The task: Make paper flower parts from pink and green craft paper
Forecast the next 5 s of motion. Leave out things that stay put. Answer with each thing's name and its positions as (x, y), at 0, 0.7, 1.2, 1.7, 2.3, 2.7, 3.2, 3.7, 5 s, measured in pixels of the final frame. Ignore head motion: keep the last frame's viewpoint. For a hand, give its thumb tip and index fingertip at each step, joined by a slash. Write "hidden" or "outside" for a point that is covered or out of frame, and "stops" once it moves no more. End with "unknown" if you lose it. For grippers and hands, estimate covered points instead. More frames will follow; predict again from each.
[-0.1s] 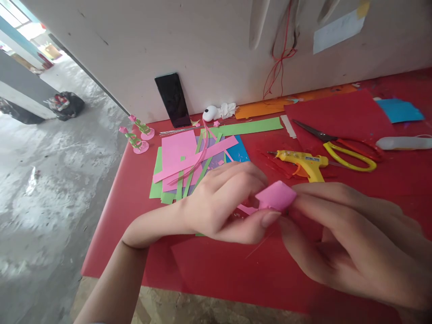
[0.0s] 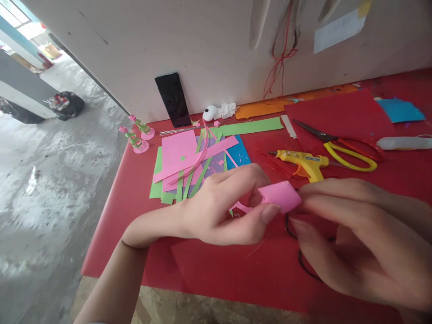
pink folded paper star: (281, 196) (278, 195) (281, 196) (281, 201) (278, 199) (278, 207) (282, 217) (280, 218) (277, 218)
left hand: (282, 212)/(261, 212) (277, 203)/(249, 208) (279, 205)/(246, 206) (255, 191)/(243, 207) (244, 186)/(245, 206) (257, 195)/(250, 206) (265, 207)/(253, 216) (267, 208)/(262, 215) (275, 226)/(248, 216)

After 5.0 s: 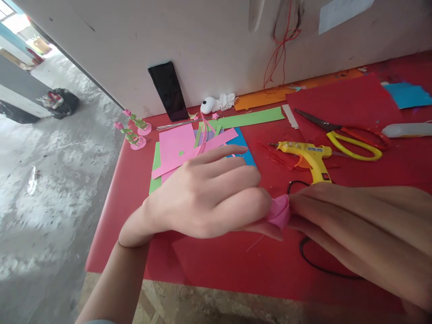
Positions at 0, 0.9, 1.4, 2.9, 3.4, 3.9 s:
pink folded paper star: (279, 212) (280, 194) (286, 202) (284, 198) (279, 195) (274, 205)
left hand: (277, 219)/(249, 210) (254, 181)/(248, 195) (289, 233)/(259, 202) (253, 189)/(249, 198) (250, 184)/(250, 197) (261, 196)/(252, 202)

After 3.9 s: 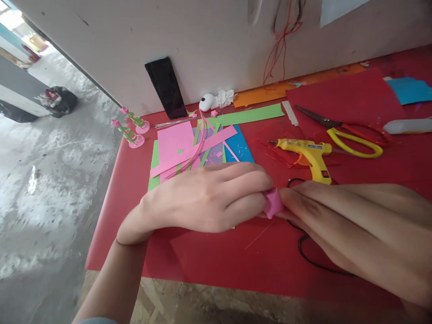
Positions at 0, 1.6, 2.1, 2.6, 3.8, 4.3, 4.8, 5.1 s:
pink folded paper star: (273, 203) (271, 218) (269, 219) (270, 215) (272, 183) (272, 186) (269, 185) (277, 184)
left hand: (259, 194)/(251, 200) (258, 210)/(247, 217) (258, 207)/(248, 219) (257, 207)/(249, 215) (259, 185)/(246, 184) (248, 181)/(247, 193) (243, 179)/(250, 198) (264, 192)/(254, 192)

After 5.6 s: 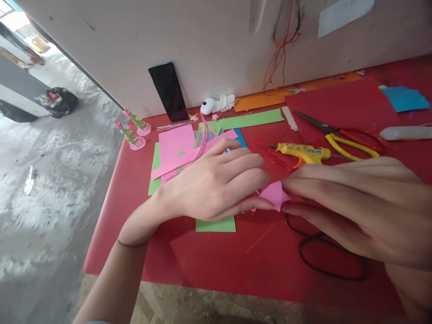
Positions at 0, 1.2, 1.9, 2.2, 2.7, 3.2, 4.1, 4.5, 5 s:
pink folded paper star: (275, 194) (272, 188) (278, 195) (284, 202) (283, 190) (282, 189) (283, 194) (282, 185) (281, 185)
left hand: (277, 214)/(259, 188) (254, 184)/(254, 193) (259, 194)/(255, 196) (266, 198)/(261, 192) (278, 203)/(260, 193) (256, 184)/(258, 195) (250, 186)/(258, 206) (276, 202)/(263, 187) (269, 192)/(259, 180)
right hand: (286, 201)/(289, 201) (298, 190)/(300, 215) (298, 201)/(300, 200) (295, 199)/(298, 212) (294, 193)/(295, 203) (298, 195)/(310, 222) (297, 194)/(303, 214) (294, 192)/(306, 193) (300, 188)/(317, 212)

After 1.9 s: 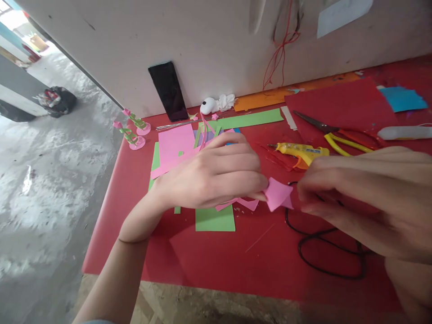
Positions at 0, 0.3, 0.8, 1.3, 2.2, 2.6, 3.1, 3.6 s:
pink folded paper star: (278, 194) (285, 201) (283, 189) (282, 188) (284, 193) (282, 184) (281, 184) (275, 182)
left hand: (260, 193)/(256, 195) (266, 197)/(261, 192) (279, 202)/(260, 192) (257, 183)/(259, 194) (250, 186)/(259, 205) (276, 201)/(263, 186) (269, 191)/(260, 180) (263, 184)/(250, 185)
right hand: (299, 200)/(300, 199) (295, 198)/(298, 211) (294, 192)/(296, 202) (298, 194)/(311, 221) (298, 193)/(303, 214) (294, 192)/(306, 192) (301, 187)/(317, 212) (293, 187)/(303, 206)

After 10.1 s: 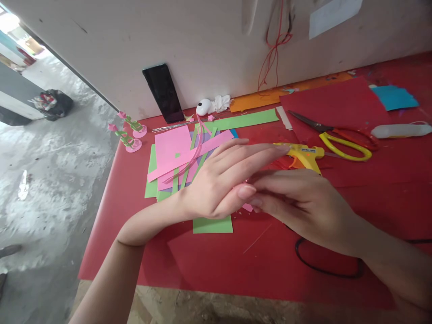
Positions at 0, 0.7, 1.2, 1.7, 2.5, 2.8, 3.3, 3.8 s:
pink folded paper star: hidden hidden (248, 185) (244, 189) (249, 169) (268, 168) (276, 177) (270, 189)
left hand: (257, 187)/(289, 159) (262, 193)/(302, 178) (256, 181)/(298, 158) (239, 142)/(267, 136) (241, 146)/(257, 135) (252, 155)/(247, 172) (268, 188)/(259, 186) (258, 195)/(253, 188)
right hand: (244, 190)/(252, 210) (251, 202)/(267, 234) (259, 190)/(255, 200) (245, 173)/(246, 183) (244, 174)/(241, 166) (264, 170)/(266, 165) (276, 178)/(279, 164) (285, 189)/(278, 202)

